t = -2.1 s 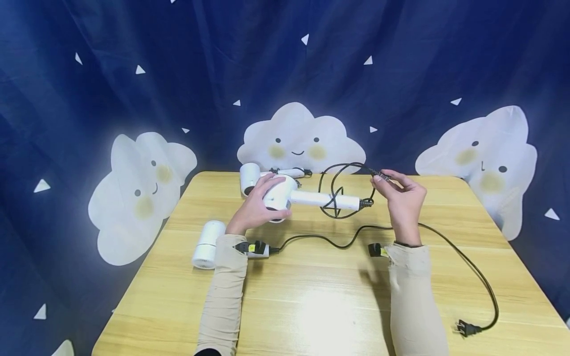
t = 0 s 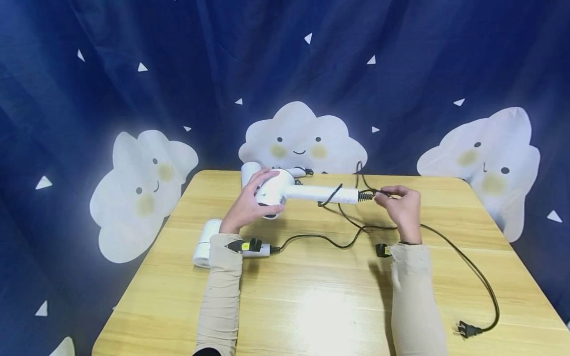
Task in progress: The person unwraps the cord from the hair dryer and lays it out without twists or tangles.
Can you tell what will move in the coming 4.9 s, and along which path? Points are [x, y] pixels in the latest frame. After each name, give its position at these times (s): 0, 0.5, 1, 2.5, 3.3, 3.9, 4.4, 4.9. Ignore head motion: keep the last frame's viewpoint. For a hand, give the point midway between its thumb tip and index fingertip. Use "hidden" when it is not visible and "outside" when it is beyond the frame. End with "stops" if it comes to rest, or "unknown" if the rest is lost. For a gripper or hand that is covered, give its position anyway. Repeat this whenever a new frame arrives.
white hair dryer with black cord: [297, 192] [296, 193] [294, 193] [261, 172] [234, 181] [233, 190] [252, 202] [253, 201]
left hand: [279, 190] [278, 192] [278, 192] [242, 176] [213, 183] [215, 188] [233, 197] [237, 199]
right hand: [378, 192] [400, 173] [397, 175] [461, 244] [526, 238] [444, 271] [394, 310] unknown

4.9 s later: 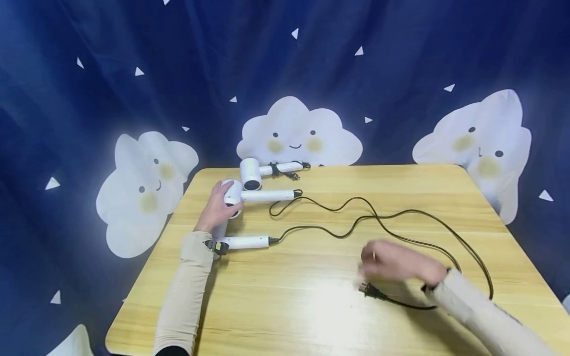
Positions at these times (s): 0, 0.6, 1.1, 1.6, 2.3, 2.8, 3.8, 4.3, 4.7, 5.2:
white hair dryer with black cord: [252, 196] [255, 193] [260, 196] [262, 203] [265, 207] stops
left hand: [235, 193] [238, 192] [241, 194] [245, 199] [248, 205] [238, 183] [234, 168] [245, 173] [250, 177] [250, 179]

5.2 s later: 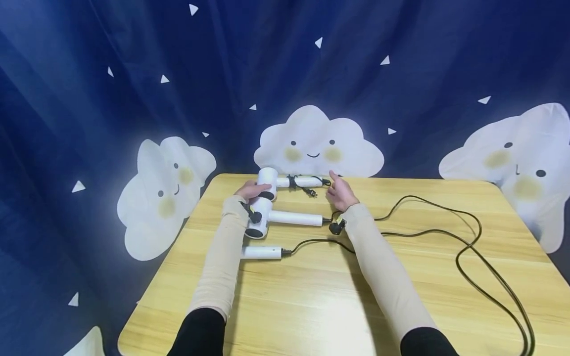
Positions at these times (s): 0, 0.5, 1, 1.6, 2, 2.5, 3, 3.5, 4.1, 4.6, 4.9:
white hair dryer with black cord: [285, 182] [286, 183] [287, 183] [296, 172] [310, 172] [324, 179] [332, 189] [327, 194] [325, 198] stops
left hand: [266, 187] [262, 186] [263, 184] [269, 169] [281, 169] [293, 176] [300, 180] [312, 193] [314, 201] stops
right hand: [332, 174] [327, 177] [326, 182] [336, 170] [351, 169] [370, 175] [381, 185] [376, 190] [372, 194] [377, 195] [384, 194]

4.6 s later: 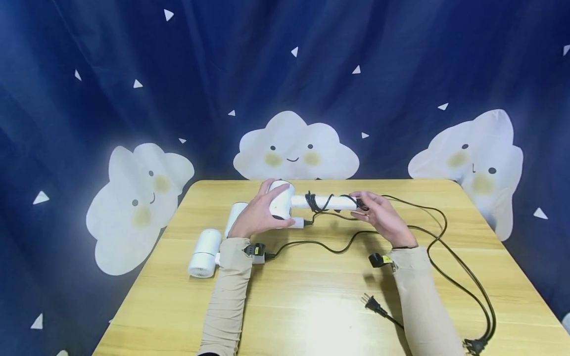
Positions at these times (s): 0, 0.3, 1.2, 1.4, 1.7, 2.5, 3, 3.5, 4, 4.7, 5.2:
right hand: [355, 195] [360, 194] [353, 211] [356, 205] [360, 200] [367, 195] [363, 200] [356, 217] [349, 232] [349, 234] [354, 226]

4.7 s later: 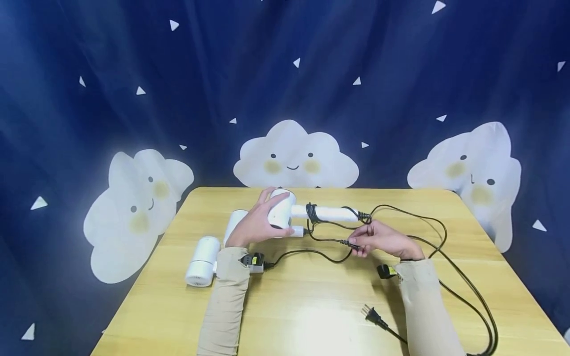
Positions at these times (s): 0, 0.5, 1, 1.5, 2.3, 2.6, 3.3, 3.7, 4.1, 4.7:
right hand: [349, 243] [354, 236] [361, 223] [368, 207] [371, 199] [370, 200] [361, 214] [358, 227] [356, 240] [356, 247]

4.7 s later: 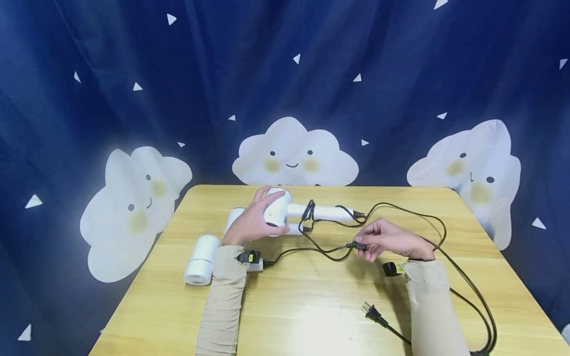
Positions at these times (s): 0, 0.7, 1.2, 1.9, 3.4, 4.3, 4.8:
right hand: [356, 246] [352, 241] [353, 231] [356, 217] [370, 194] [363, 215] [354, 240]

